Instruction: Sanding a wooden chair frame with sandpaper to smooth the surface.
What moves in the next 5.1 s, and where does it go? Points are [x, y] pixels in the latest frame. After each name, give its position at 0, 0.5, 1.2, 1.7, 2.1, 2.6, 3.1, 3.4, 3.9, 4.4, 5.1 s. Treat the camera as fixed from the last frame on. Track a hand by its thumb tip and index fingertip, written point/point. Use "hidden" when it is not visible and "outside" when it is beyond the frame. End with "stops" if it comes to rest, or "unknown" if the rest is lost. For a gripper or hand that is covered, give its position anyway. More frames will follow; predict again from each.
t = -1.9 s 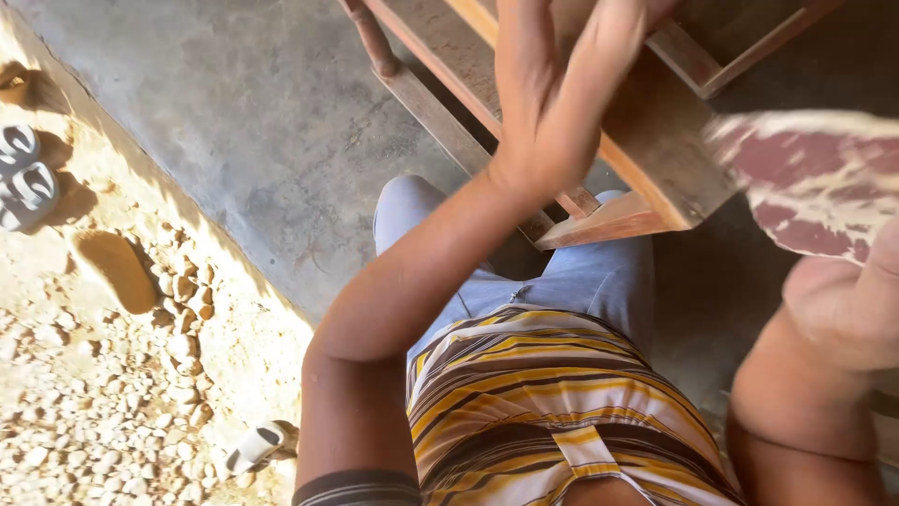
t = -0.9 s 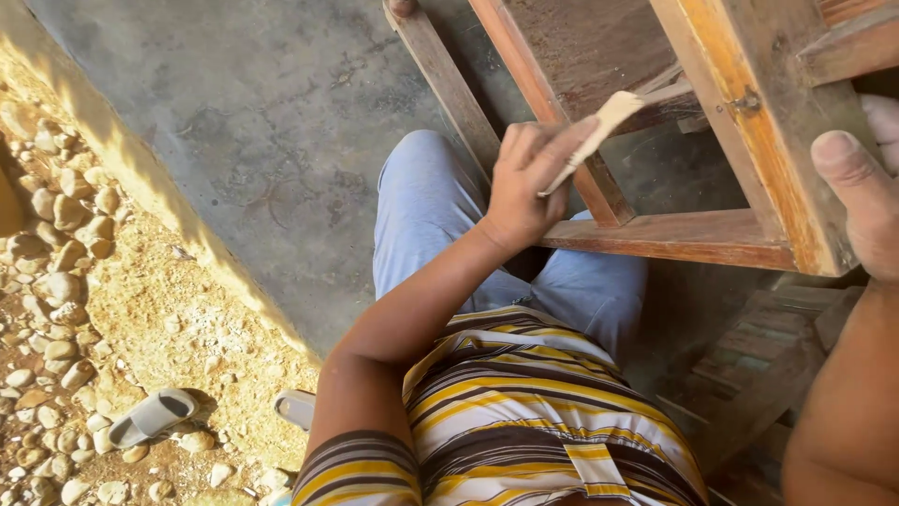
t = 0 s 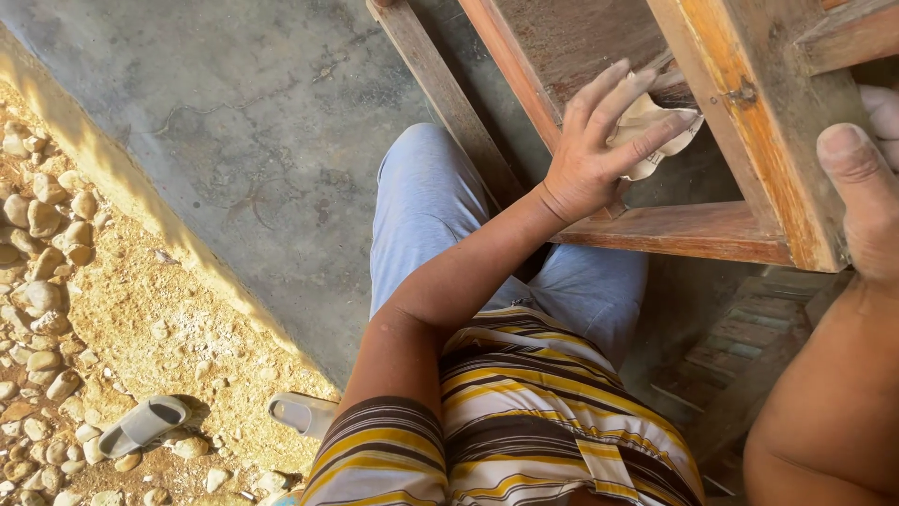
worn maroon sandpaper with cream backing: [652, 131] [656, 114] [645, 118] [637, 90] [626, 106] [588, 104] [628, 109] [623, 80] [661, 81] [598, 104] [591, 111]
left hand: [660, 145]/[681, 120] [669, 127]/[683, 95] [663, 111]/[677, 72] [657, 95]/[665, 68] [646, 112]/[658, 80] [599, 112]/[611, 82] [654, 100]/[656, 56] [645, 104]/[644, 69] [668, 124]/[685, 79] [615, 126]/[621, 80] [606, 129]/[611, 112]
right hand: [838, 139]/[822, 99] [837, 138]/[821, 97] [831, 102]/[816, 66] [801, 114]/[797, 80] [803, 112]/[804, 80] [806, 97]/[805, 63] [819, 103]/[811, 72] [841, 98]/[831, 63] [846, 98]/[825, 69] [836, 86]/[814, 60] [847, 85]/[817, 63]

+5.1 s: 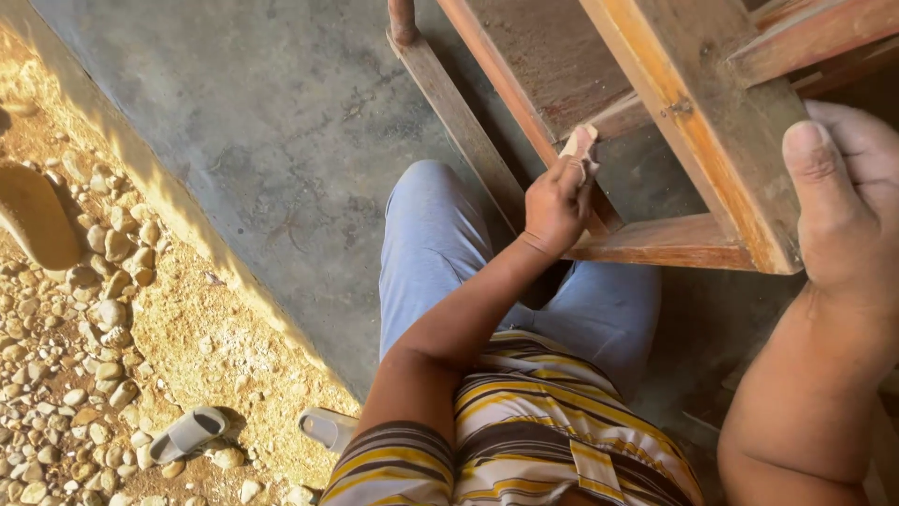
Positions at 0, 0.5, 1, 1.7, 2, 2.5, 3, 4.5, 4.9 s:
worn maroon sandpaper with cream backing: [580, 150] [624, 126] [636, 118] [532, 133] [591, 146] [597, 148] [603, 146] hidden hidden
left hand: [596, 166]/[599, 151] [639, 155]/[637, 143] [649, 144]/[653, 109] [539, 150]/[537, 148] [599, 168]/[596, 141] [628, 159]/[609, 125] [619, 152]/[611, 116] [621, 148]/[632, 111] [616, 137]/[626, 101]
right hand: [806, 133]/[782, 109] [800, 135]/[783, 113] [808, 130]/[784, 106] [793, 129]/[783, 98] [792, 128]/[781, 98] [792, 126]/[785, 93] [797, 128]/[792, 97] [794, 124]/[772, 104] [785, 122]/[772, 99]

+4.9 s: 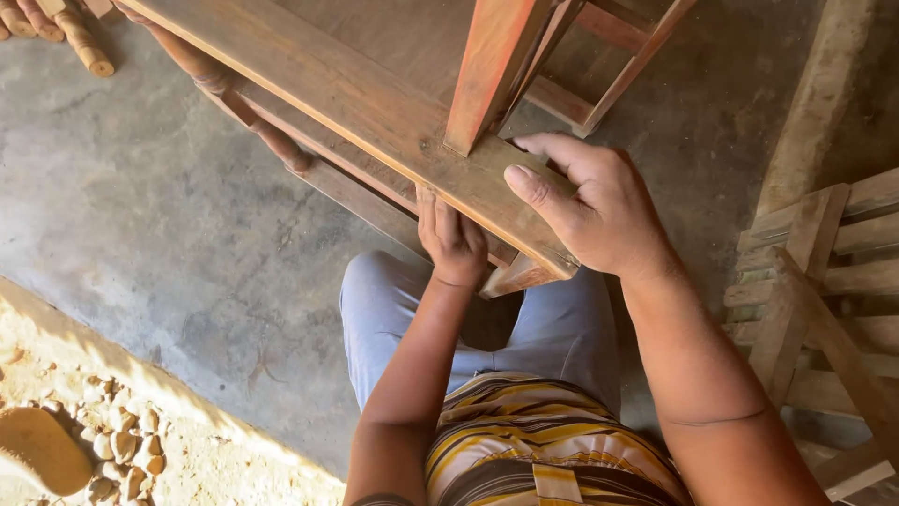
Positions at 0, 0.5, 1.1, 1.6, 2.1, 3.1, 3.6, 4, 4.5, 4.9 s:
worn maroon sandpaper with cream backing: hidden [450, 225] hidden hidden [436, 204] [443, 215] [423, 251] [452, 222] [443, 228] [467, 232]
left hand: [458, 203]/[447, 176] [453, 218]/[428, 193] [479, 192]/[462, 168] [477, 206]/[456, 183] [466, 206]/[449, 193] [458, 224]/[453, 212] [435, 263]/[434, 244] [482, 246]/[482, 236] [472, 252]/[475, 232] [490, 256]/[495, 236]
right hand: [511, 180]/[507, 158] [519, 175]/[512, 148] [530, 171]/[523, 144] [543, 176]/[533, 143] [551, 174]/[544, 142] [554, 176]/[546, 146] [564, 165]/[558, 141] [557, 172]/[544, 148] [537, 169]/[533, 146] [551, 168]/[544, 141]

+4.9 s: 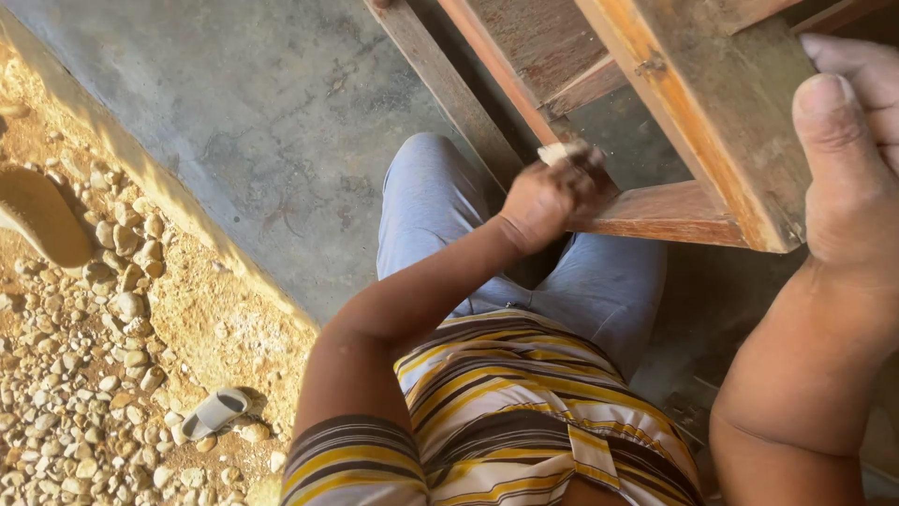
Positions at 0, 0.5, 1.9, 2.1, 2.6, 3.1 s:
worn maroon sandpaper with cream backing: [565, 155] [548, 138] [522, 162] [570, 144] [570, 146] [548, 135]
left hand: [579, 192]/[595, 172] [583, 185]/[584, 170] [532, 173]/[533, 162] [582, 173]/[592, 137] [574, 184]/[597, 162] [563, 151]/[561, 118]
right hand: [822, 89]/[812, 50] [828, 91]/[808, 52] [831, 96]/[806, 60] [838, 97]/[813, 61] [853, 94]/[825, 52] [853, 101]/[829, 62]

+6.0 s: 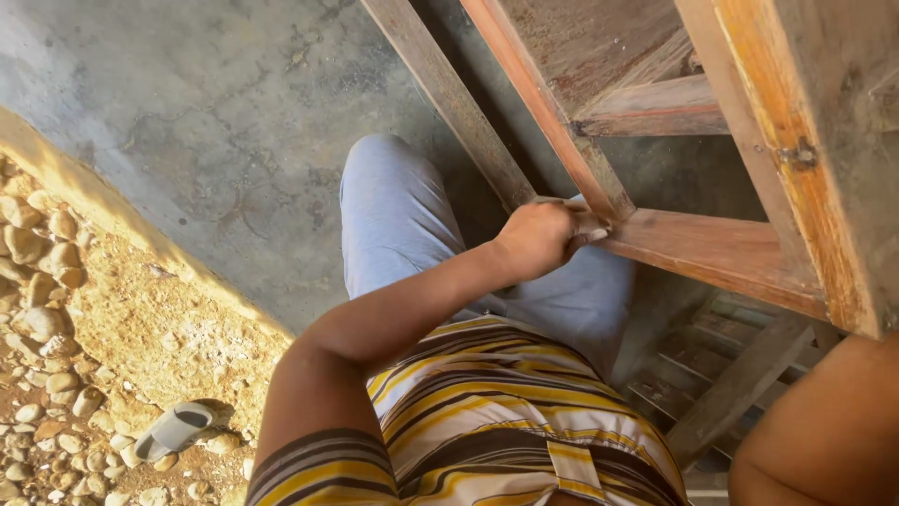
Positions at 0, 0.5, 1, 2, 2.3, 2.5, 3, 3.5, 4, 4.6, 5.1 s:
worn maroon sandpaper with cream backing: [586, 225] [602, 171] [595, 187] [525, 210] [534, 215] [545, 216] [535, 223] [540, 247] [535, 261] [546, 222] [614, 207]
left hand: [591, 236]/[594, 230] [604, 181]/[618, 172] [575, 216]/[581, 208] [513, 189]/[535, 172] [517, 215]/[515, 193] [529, 237]/[519, 211] [507, 249]/[519, 222] [492, 271]/[464, 208] [536, 256]/[530, 243] [530, 232]/[533, 212] [605, 219]/[625, 196]

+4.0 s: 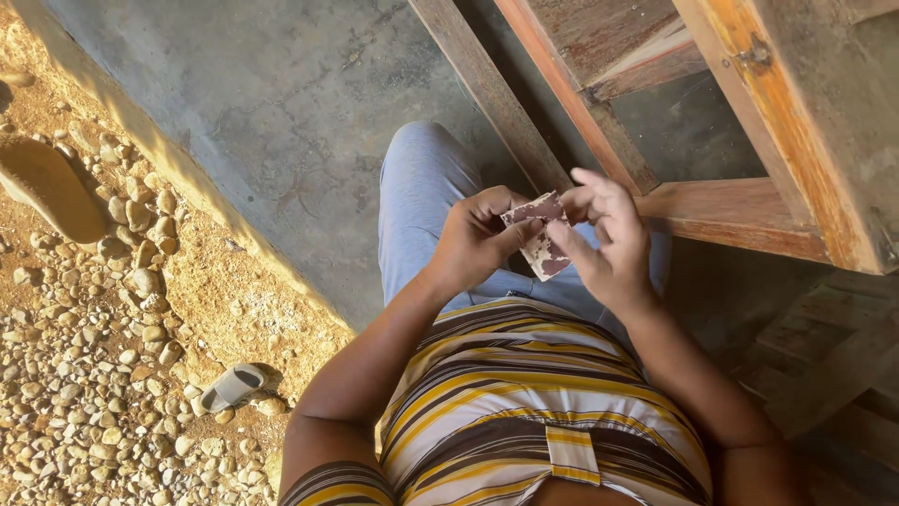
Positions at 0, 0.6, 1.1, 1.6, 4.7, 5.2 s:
worn maroon sandpaper with cream backing: [541, 233] [557, 198] [619, 176] [598, 106] [720, 186] [657, 216]
left hand: [541, 228]/[537, 216] [539, 208]/[545, 190] [609, 189]/[630, 166] [597, 133]/[614, 103] [679, 206]/[721, 183] [648, 209]/[648, 210]
right hand: [545, 222]/[571, 171] [575, 192]/[587, 198] [620, 250]/[620, 240] outside unknown

